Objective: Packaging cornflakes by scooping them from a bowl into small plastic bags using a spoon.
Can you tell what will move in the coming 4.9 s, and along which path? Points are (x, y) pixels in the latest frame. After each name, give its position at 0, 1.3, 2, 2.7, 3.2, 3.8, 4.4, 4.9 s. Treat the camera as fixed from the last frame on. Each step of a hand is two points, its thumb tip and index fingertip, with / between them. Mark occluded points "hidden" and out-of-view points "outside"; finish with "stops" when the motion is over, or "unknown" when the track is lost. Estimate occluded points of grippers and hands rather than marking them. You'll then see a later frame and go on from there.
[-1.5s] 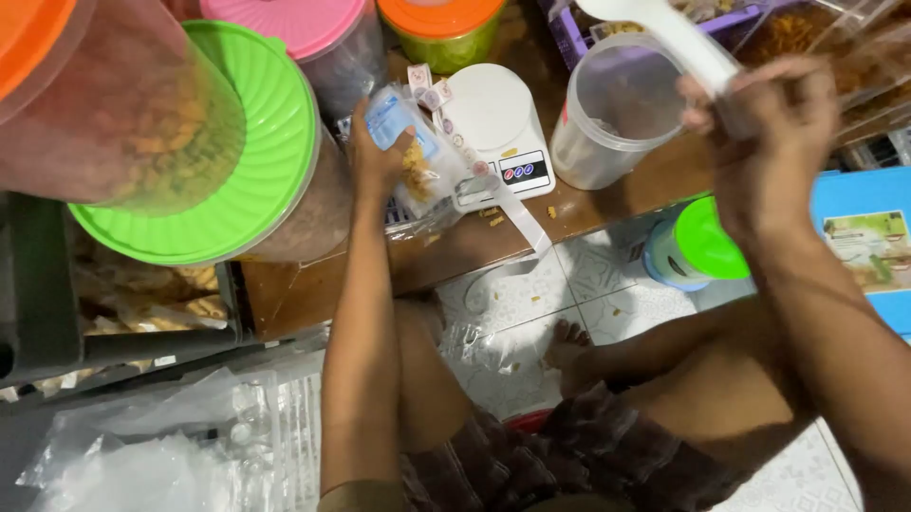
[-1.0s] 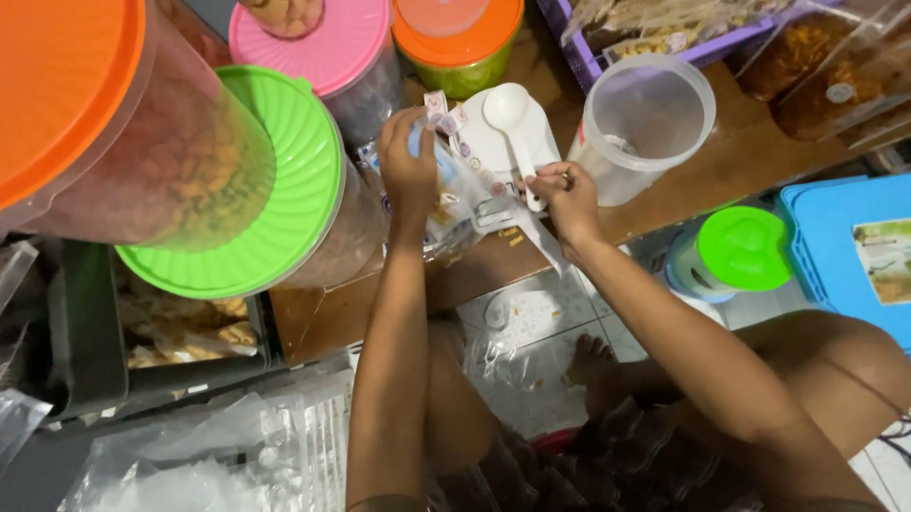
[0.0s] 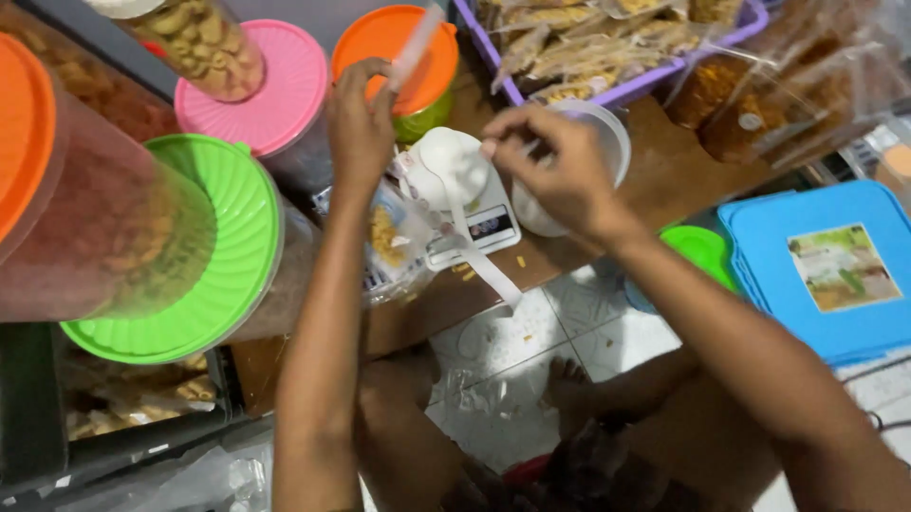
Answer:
clear plastic container: (572, 168) (561, 188) (564, 188) (568, 188) (566, 183) (561, 180) (563, 179) (566, 191)
clear lid with peach rim: (414, 48) (569, 146) (570, 151) (568, 150) (572, 146) (573, 147) (578, 147) (581, 156)
left hand: (388, 87)/(389, 72) (569, 205)/(512, 123) (563, 207)/(555, 160) (562, 212)/(551, 162) (540, 250)/(494, 149) (516, 208)/(509, 148) (582, 215)/(520, 129) (575, 227)/(532, 134)
right hand: (488, 147)/(489, 133) (625, 134)/(621, 126) (625, 136)/(616, 117) (620, 175)/(632, 180) (661, 170)/(658, 171) (610, 172)/(623, 116) (580, 207)/(606, 144) (603, 212)/(613, 151)

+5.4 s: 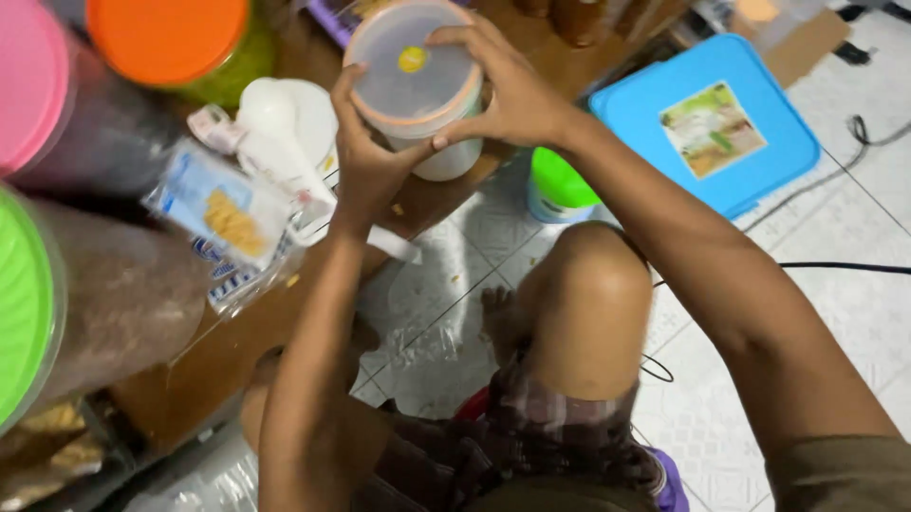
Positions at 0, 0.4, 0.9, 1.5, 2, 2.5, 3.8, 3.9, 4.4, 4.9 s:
clear plastic container: (427, 107) (577, 111) (650, 98) (698, 106) (718, 101) stops
clear lid with peach rim: (413, 60) (605, 64) (682, 59) (737, 69) (761, 70) stops
green bowl of cornflakes: (214, 64) (214, 64) (214, 64) (214, 64) (214, 64) (214, 64) (281, 55) (318, 72) (474, 145) (467, 138)
round orange lid: (168, 31) (168, 31) (168, 31) (168, 31) (168, 31) (168, 31) outside (276, 4) (469, 124) (467, 126)
left hand: (444, 139)/(363, 67) (586, 155)/(562, 58) (647, 135)/(645, 47) (700, 121)/(717, 49) (636, 95)/(644, 43) (206, 48)/(220, 38) (117, 51)/(201, 87) (128, 71)/(192, 102) (423, 186)/(419, 199) (418, 182)/(409, 205)
right hand: (435, 143)/(429, 42) (610, 152)/(642, 45) (673, 135)/(725, 43) (719, 133)/(780, 60) (694, 98)/(717, 78) (360, 1)/(369, 17) outside outside (538, 91)/(523, 88) (461, 54)/(469, 41)

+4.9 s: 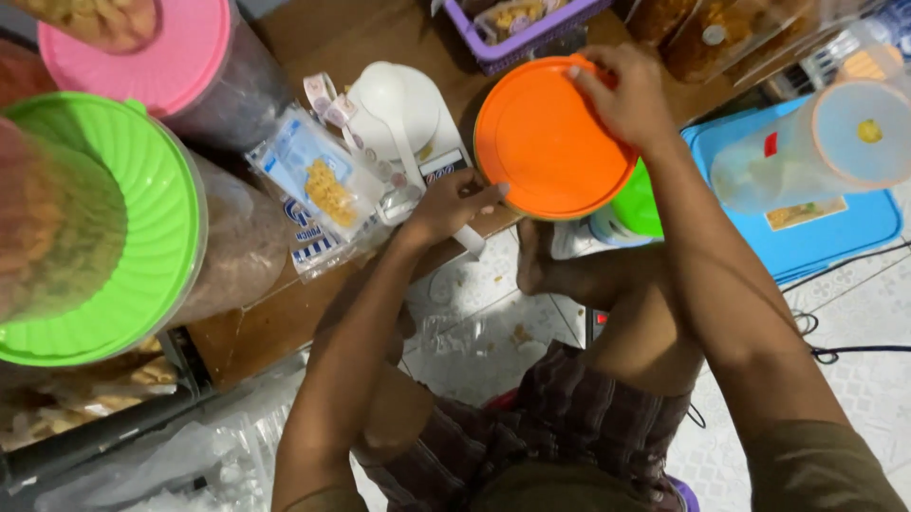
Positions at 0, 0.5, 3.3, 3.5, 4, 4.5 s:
white plastic spoon: (394, 124) (394, 124) (394, 124) (394, 124) (380, 118) (479, 52)
green bowl of cornflakes: (551, 149) (551, 154) (561, 133) stops
small plastic bag of cornflakes: (332, 192) (332, 192) (332, 192) (332, 192) (330, 220) (374, 157)
left hand: (508, 186)/(490, 205) (511, 199)/(464, 117) (352, 149)/(289, 124) (355, 154)/(281, 126) (330, 150)/(259, 106) (420, 154)/(373, 98)
right hand: (569, 68)/(577, 57) (533, 50)/(561, 58) (454, 6)/(480, 9) (399, 123)/(429, 117) (405, 146)/(419, 125) (514, 68)/(504, 65)

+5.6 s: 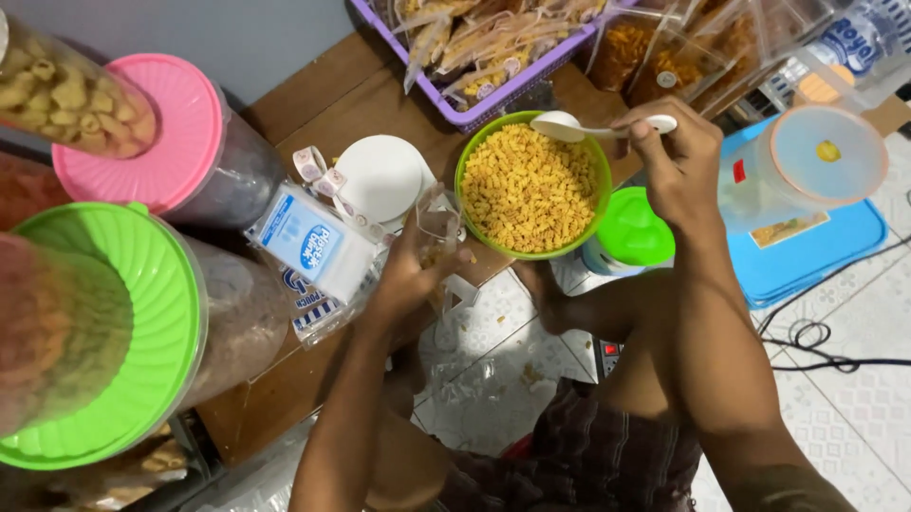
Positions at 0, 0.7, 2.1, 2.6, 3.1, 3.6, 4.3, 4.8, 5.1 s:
white plastic spoon: (598, 131) (606, 122) (605, 123) (500, 221) (554, 145) (599, 120) (590, 136) (601, 126) (599, 124)
small plastic bag of cornflakes: (438, 235) (418, 230) (438, 237) (431, 225) (421, 221) (422, 229) (434, 236) stops
left hand: (472, 252)/(439, 185) (449, 242)/(410, 182) (475, 258)/(422, 186) (469, 241)/(398, 192) (442, 231)/(410, 195) (453, 242)/(404, 186) (466, 247)/(417, 188) stops
right hand: (636, 119)/(617, 129) (653, 92)/(626, 109) (720, 79)/(691, 90) (583, 251)/(561, 234) (662, 153)/(652, 137) (660, 108)/(657, 101) (632, 125)/(607, 124) (659, 93)/(621, 105) (655, 92)/(618, 106)

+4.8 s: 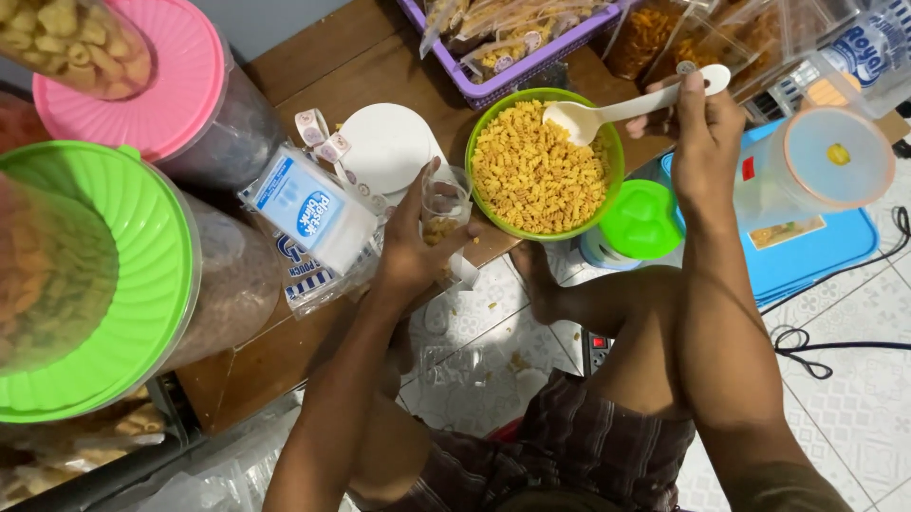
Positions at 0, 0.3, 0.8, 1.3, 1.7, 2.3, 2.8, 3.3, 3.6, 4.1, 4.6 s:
white plastic spoon: (626, 108) (625, 106) (641, 96) (603, 114) (525, 157) (522, 200) (644, 114) (600, 139) (628, 129) (630, 125) (618, 126)
small plastic bag of cornflakes: (444, 210) (443, 211) (442, 206) (429, 196) (436, 201) (436, 199) (440, 208) stops
left hand: (480, 227)/(435, 161) (477, 223)/(434, 156) (472, 221)/(433, 158) (468, 207)/(405, 146) (474, 210)/(414, 152) (475, 209)/(419, 155) (470, 219)/(437, 163) (476, 220)/(436, 161) stops
right hand: (693, 77)/(648, 89) (688, 75)/(645, 89) (726, 61)/(681, 69) (710, 92)/(673, 98) (625, 165)/(599, 152) (603, 278)/(580, 239) (714, 107)/(684, 104) (630, 132)/(608, 141) (689, 105)/(649, 114) (687, 99)/(657, 107) (676, 111)/(643, 112)

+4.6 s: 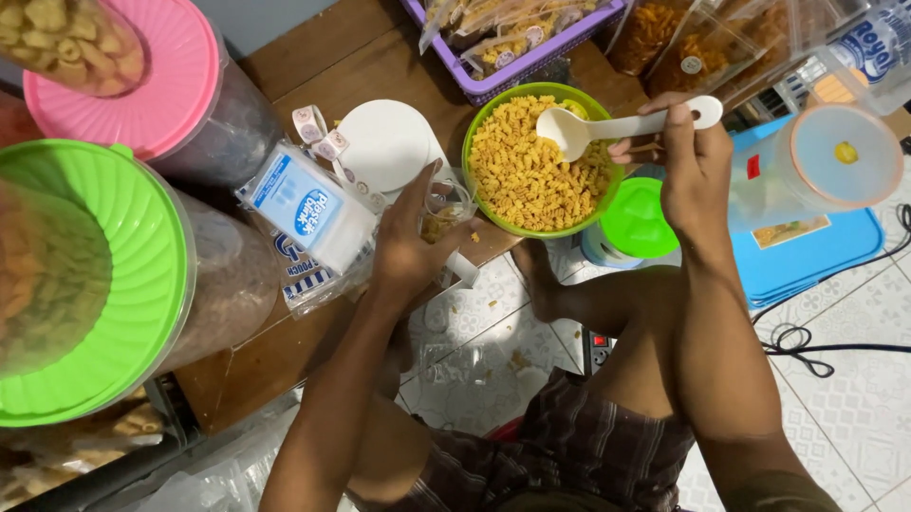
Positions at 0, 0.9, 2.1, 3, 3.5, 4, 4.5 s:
white plastic spoon: (621, 127) (631, 114) (643, 123) (637, 127) (630, 116) (619, 120) (616, 119)
left hand: (477, 228)/(434, 161) (481, 228)/(438, 163) (475, 224)/(445, 176) (477, 231)/(445, 169) stops
right hand: (680, 112)/(646, 112) (743, 86)/(694, 93) (712, 122)/(674, 116) (679, 116)/(653, 127) (686, 109)/(654, 108) (674, 108)/(642, 108) (677, 108)/(643, 107)

